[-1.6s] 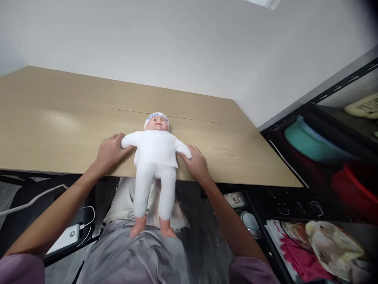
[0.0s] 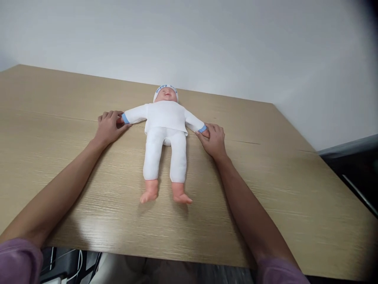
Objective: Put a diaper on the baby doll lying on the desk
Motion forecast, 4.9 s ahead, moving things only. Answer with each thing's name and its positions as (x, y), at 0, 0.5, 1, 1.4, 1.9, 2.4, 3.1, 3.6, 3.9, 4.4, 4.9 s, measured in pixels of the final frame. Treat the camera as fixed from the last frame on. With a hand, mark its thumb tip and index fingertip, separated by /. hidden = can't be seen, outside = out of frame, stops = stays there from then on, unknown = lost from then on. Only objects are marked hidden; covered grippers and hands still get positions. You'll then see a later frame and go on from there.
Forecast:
baby doll in white clothes: (166, 129) (165, 131) (165, 131) (165, 131) (165, 131) (165, 131) (165, 131) (165, 131) (166, 129) (160, 118) (161, 113)
white disposable diaper: hidden hidden outside outside outside outside outside (159, 249) (160, 249) (162, 249) (160, 163)
left hand: (131, 125)/(124, 115) (126, 126)/(121, 116) outside/(147, 273) (174, 283)/(164, 266) outside outside outside (144, 184)/(170, 176) (161, 183)/(179, 187) (195, 162)/(198, 141) (192, 141)/(197, 122)
right hand: (198, 132)/(202, 124) (199, 136)/(208, 123) (208, 258)/(207, 247) unknown

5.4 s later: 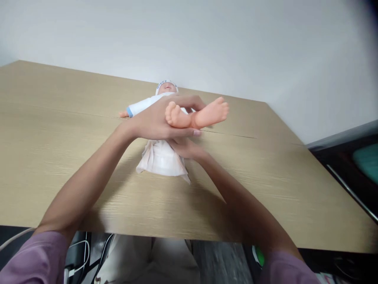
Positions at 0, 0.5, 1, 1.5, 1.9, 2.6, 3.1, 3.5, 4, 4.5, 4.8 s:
baby doll in white clothes: (169, 110) (167, 121) (165, 121) (166, 120) (166, 120) (166, 120) (167, 138) (167, 142) stops
white disposable diaper: (164, 154) (163, 158) (163, 158) (163, 157) (166, 147) (166, 122) (167, 144) (167, 149) (165, 152) stops
left hand: (202, 137)/(205, 123) (172, 164)/(180, 144) (136, 162)/(150, 159) (150, 171)/(151, 158) (153, 140)/(153, 139) (163, 99)/(159, 108) (162, 122)/(154, 132) (158, 115)/(154, 116) (192, 151)/(188, 139) (190, 156)/(189, 138) (187, 154)/(188, 136)
right hand: (164, 136)/(163, 130) (184, 156)/(178, 136) (191, 167)/(181, 163) (178, 176)/(177, 160) (184, 150)/(180, 151) (179, 108)/(177, 114) (181, 125)/(182, 134) (197, 141)/(196, 140) (193, 149)/(198, 150) (199, 147)/(203, 154) (188, 138)/(193, 145)

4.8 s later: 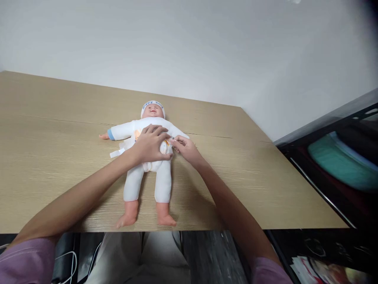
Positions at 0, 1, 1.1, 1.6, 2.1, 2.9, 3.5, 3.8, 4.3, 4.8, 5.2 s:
left hand: (170, 155)/(170, 139) (137, 139)/(143, 131) (130, 140)/(134, 134) (132, 137)/(129, 138) (127, 139)/(122, 140) (145, 131)/(137, 142) (140, 132)/(135, 138) (140, 130)/(136, 134) (146, 165)/(143, 170) (149, 167)/(138, 166) (150, 165)/(138, 166)
right hand: (169, 140)/(175, 147) (176, 146)/(165, 139) (173, 142)/(162, 138) (131, 122)/(129, 126) (137, 133)/(138, 133) (135, 144)/(135, 127) (140, 133)/(136, 127) (142, 134)/(138, 127) (156, 157)/(149, 157) (153, 168)/(156, 168) (153, 166)/(158, 162)

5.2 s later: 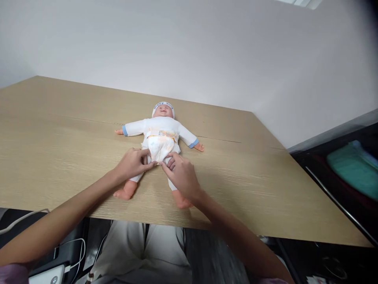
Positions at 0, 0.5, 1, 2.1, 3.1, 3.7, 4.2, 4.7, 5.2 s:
left hand: (158, 162)/(147, 163) (155, 158)/(149, 160) (155, 159)/(150, 157) (156, 156)/(150, 155) (156, 154)/(155, 155) (154, 149)/(153, 150) (151, 152)/(149, 149) (141, 155)/(140, 139) (138, 132)/(136, 129)
right hand: (161, 163)/(165, 160) (159, 167)/(160, 161) (161, 166)/(164, 161) (167, 160)/(173, 159) (163, 159)/(163, 161) (167, 155)/(170, 159) (168, 156)/(172, 160) (176, 162)/(181, 149) (184, 136)/(189, 129)

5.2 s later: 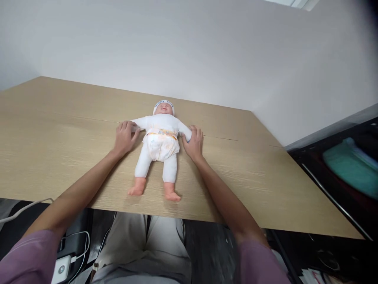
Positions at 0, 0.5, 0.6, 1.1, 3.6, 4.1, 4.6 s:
baby doll in white clothes: (161, 137) (162, 138) (163, 139) outside (157, 279) (156, 277) (158, 274)
white disposable diaper: (161, 145) (162, 148) (163, 148) outside outside stops
left hand: (140, 130)/(137, 127) (148, 128)/(142, 123) (151, 128)/(143, 125) outside/(132, 268) unknown
right hand: (184, 134)/(188, 127) (181, 132)/(184, 132) (181, 132)/(182, 132) (202, 229)/(190, 206) outside outside outside

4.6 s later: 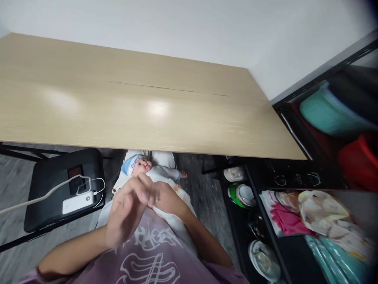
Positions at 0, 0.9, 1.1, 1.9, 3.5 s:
baby doll in white clothes: (158, 187) (161, 194) (161, 194) (163, 193) (156, 195)
white disposable diaper: (181, 200) (181, 200) (172, 203) (176, 203) (195, 205)
left hand: (127, 192)/(142, 205) (144, 176)/(144, 182) (145, 177)/(144, 185) (171, 198)/(170, 194) (178, 209)/(182, 194)
right hand: (143, 194)/(150, 200) (179, 191)/(176, 188) (178, 188)/(177, 186) (176, 178)/(174, 176) (189, 198)/(190, 198)

